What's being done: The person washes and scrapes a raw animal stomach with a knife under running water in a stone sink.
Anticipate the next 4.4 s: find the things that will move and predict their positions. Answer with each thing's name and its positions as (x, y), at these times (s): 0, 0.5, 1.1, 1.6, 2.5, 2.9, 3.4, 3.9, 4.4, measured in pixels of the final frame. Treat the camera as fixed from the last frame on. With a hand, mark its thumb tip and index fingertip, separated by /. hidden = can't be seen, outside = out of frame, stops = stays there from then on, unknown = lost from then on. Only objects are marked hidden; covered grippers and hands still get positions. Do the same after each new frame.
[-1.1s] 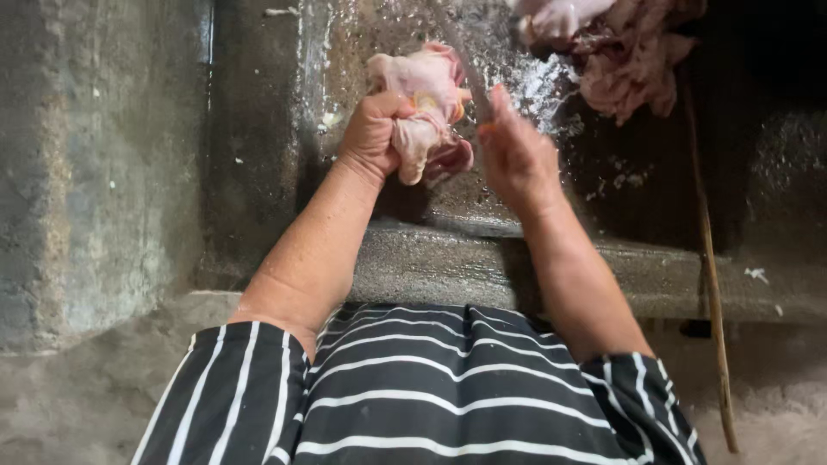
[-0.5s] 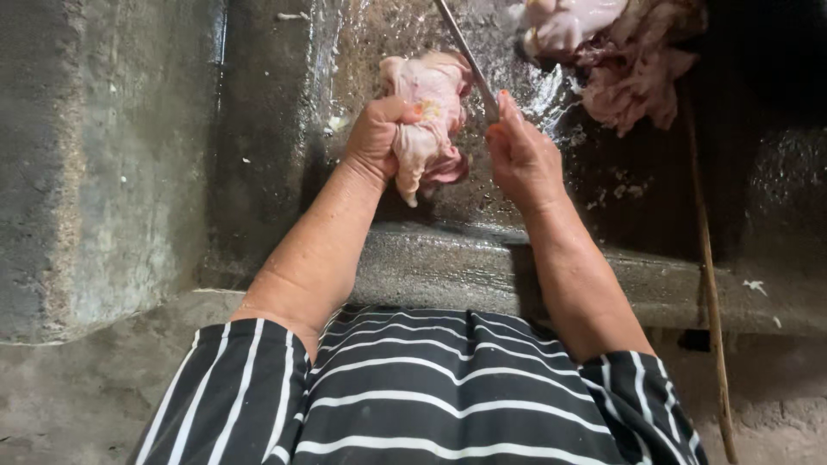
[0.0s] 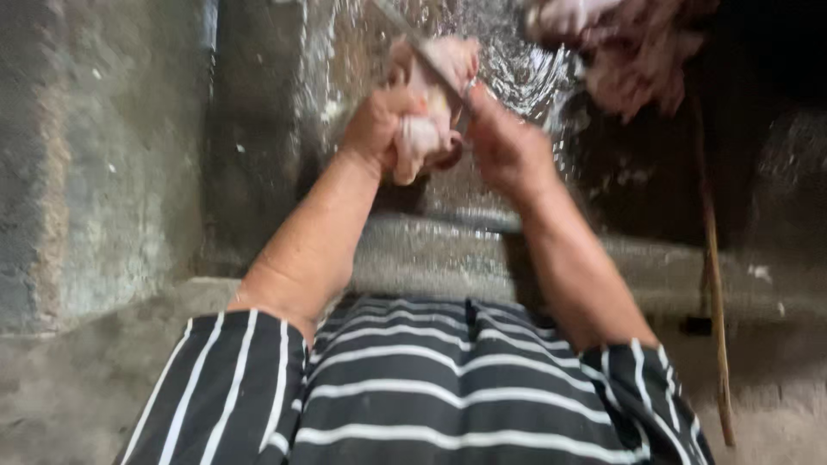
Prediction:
pale pink raw animal stomach piece: (428, 103) (430, 112) (427, 120) (425, 111) (427, 120) (427, 111) (428, 126) (431, 161) (419, 138)
knife with orange handle: (442, 80) (485, 68) (479, 70) (436, 93) (488, 82) (453, 97) (501, 69) outside outside
left hand: (415, 105)/(444, 79) (415, 111)/(440, 70) (415, 111)/(433, 76) (405, 99)/(444, 76) (415, 119)/(436, 78) (413, 112)/(438, 71) (416, 110)/(434, 71) (442, 134)/(442, 132) (429, 92)/(435, 95)
right hand: (477, 137)/(477, 92) (489, 126)/(493, 83) (487, 125)/(489, 89) (479, 131)/(482, 91) (483, 131)/(486, 91) (480, 131)/(481, 90) (498, 115)/(499, 67) (503, 18)/outside outside

